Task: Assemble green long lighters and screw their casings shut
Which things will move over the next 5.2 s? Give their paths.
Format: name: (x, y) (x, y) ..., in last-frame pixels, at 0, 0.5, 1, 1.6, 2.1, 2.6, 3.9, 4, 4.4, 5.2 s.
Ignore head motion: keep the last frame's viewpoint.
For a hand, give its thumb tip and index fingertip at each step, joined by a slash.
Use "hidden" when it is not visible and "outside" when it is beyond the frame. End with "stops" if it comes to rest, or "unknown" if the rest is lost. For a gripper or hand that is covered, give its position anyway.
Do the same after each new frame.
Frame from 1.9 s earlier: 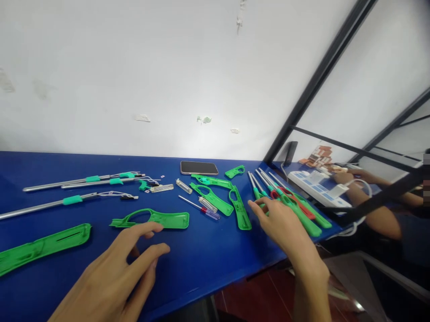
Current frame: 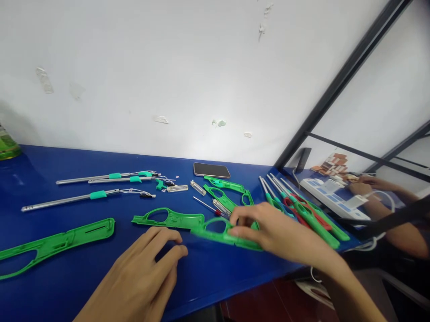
green lighter casing half: (249, 200) (249, 200) (255, 215) (265, 208) (203, 258) (184, 263) (184, 273) (183, 275) stops
metal nozzle tube with teal sleeve and wires: (98, 195) (98, 195) (98, 195) (98, 195) (98, 195) (98, 195) (102, 261) (103, 269) (107, 292) (112, 299)
left hand: (170, 255)/(186, 255) (171, 261)/(189, 267) (172, 262)/(193, 266) (219, 297)/(234, 255) (129, 225)/(135, 217) (103, 187)/(98, 178) unknown
right hand: (230, 220)/(237, 228) (252, 188)/(251, 194) (252, 209)/(259, 216) (259, 204)/(269, 213) (200, 258)/(205, 263) (220, 228)/(219, 239) (207, 275)/(206, 245) (208, 276)/(205, 243) (209, 274)/(208, 247) (209, 274)/(208, 250)

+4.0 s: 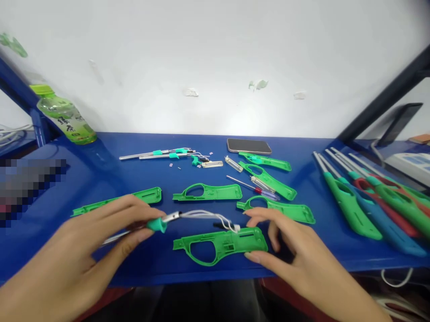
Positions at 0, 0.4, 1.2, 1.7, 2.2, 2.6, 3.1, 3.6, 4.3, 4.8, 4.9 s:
metal nozzle tube with teal sleeve and wires: (157, 224) (162, 242) (166, 248) (168, 247) (169, 246) (171, 245) (169, 248) stops
left hand: (147, 228)/(152, 217) (162, 244)/(170, 235) (152, 247)/(183, 237) (142, 250)/(185, 238) (179, 245)/(190, 245) (194, 234)/(202, 235) (192, 233)/(200, 233) (193, 238)/(205, 238) (196, 237)/(207, 234) stops
right hand: (249, 249)/(245, 218) (250, 248)/(248, 223) (250, 248)/(248, 225) (249, 250)/(248, 230) (250, 249)/(247, 240) (241, 247)/(240, 235) (227, 232)/(226, 236) (227, 240)/(226, 243) stops

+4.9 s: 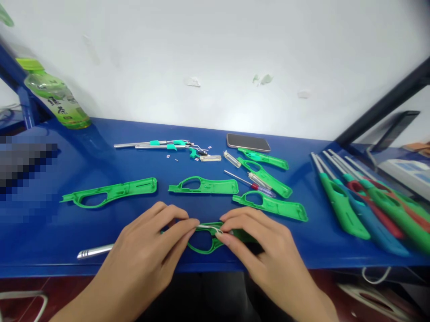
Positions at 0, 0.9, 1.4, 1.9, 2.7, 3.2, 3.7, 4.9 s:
green lighter casing half: (218, 237) (216, 233) (217, 236) (216, 233) (226, 238) (221, 243) stops
metal nozzle tube with teal sleeve and wires: (162, 239) (154, 238) (154, 242) (158, 238) (157, 243) (156, 241) stops
small teal plastic trigger: (193, 154) (193, 149) (193, 147) (211, 239) (214, 256) (210, 245) (206, 241) (214, 248)
left hand: (188, 227)/(201, 225) (202, 164)/(197, 155) (198, 152)/(195, 144) (201, 233)/(216, 224) (192, 246)/(217, 239) (192, 235)/(210, 230) (192, 231)/(202, 227) (185, 235)/(211, 234)
right hand: (221, 234)/(222, 235) (219, 232)/(218, 234) (219, 229)/(221, 235) (221, 227)/(218, 231) (230, 226)/(228, 232) (228, 228)/(228, 235) (229, 227)/(229, 231) (223, 239)/(225, 245)

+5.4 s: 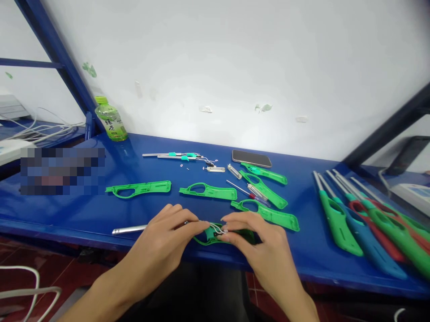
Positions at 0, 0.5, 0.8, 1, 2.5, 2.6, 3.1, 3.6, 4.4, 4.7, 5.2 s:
metal nozzle tube with teal sleeve and wires: (167, 226) (166, 227) (166, 226) (166, 226) (172, 219) (167, 226) (167, 224) (172, 219) (176, 213) stops
right hand: (222, 232)/(222, 222) (221, 235)/(217, 227) (221, 235)/(215, 227) (222, 235)/(216, 228) (222, 232)/(219, 234) (223, 231)/(219, 232) stops

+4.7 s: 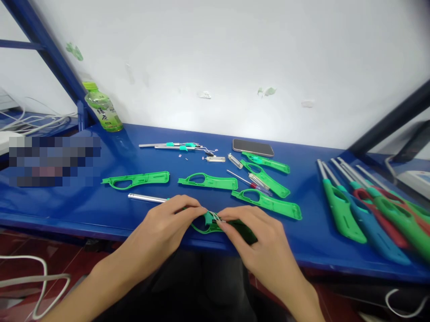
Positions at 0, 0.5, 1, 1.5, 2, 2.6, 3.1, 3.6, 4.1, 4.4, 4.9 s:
green lighter casing half: (216, 224) (215, 225) (215, 227) (214, 230) (215, 231) (215, 231) (216, 232) (216, 233) (216, 234) stops
small teal plastic trigger: (208, 218) (208, 218) (210, 220) (209, 222) (209, 224) (210, 224) (212, 225) (211, 226) (212, 227) stops
left hand: (191, 214)/(206, 212) (185, 213)/(206, 212) (184, 212)/(208, 213) (185, 214)/(208, 216) (188, 213)/(209, 217) (185, 213)/(208, 218) (187, 214)/(210, 218) stops
right hand: (223, 223)/(218, 221) (223, 222)/(217, 221) (224, 224)/(216, 225) (221, 229)/(213, 228) (220, 231)/(213, 232) (220, 230)/(214, 231) (225, 226)/(216, 226) (223, 231)/(218, 230) (224, 232)/(217, 231) (223, 233)/(214, 230) (221, 238)/(213, 226)

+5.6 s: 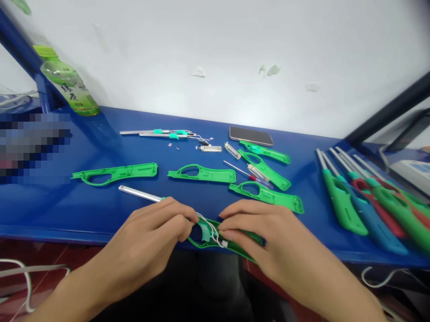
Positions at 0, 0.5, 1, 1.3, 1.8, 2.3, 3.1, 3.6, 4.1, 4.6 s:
left hand: (178, 221)/(179, 243) (180, 222)/(178, 242) (179, 222)/(180, 242) (177, 223)/(184, 241) (178, 221)/(186, 240) (179, 221)/(204, 223) (187, 230)/(210, 227) (185, 218)/(210, 221) (185, 214)/(209, 220) (172, 213)/(206, 219)
right hand: (224, 231)/(219, 245) (224, 226)/(222, 240) (226, 211)/(221, 217) (224, 210)/(219, 214) (221, 199)/(223, 196) (232, 234)/(227, 245) (232, 237)/(228, 246) (230, 238)/(226, 243) stops

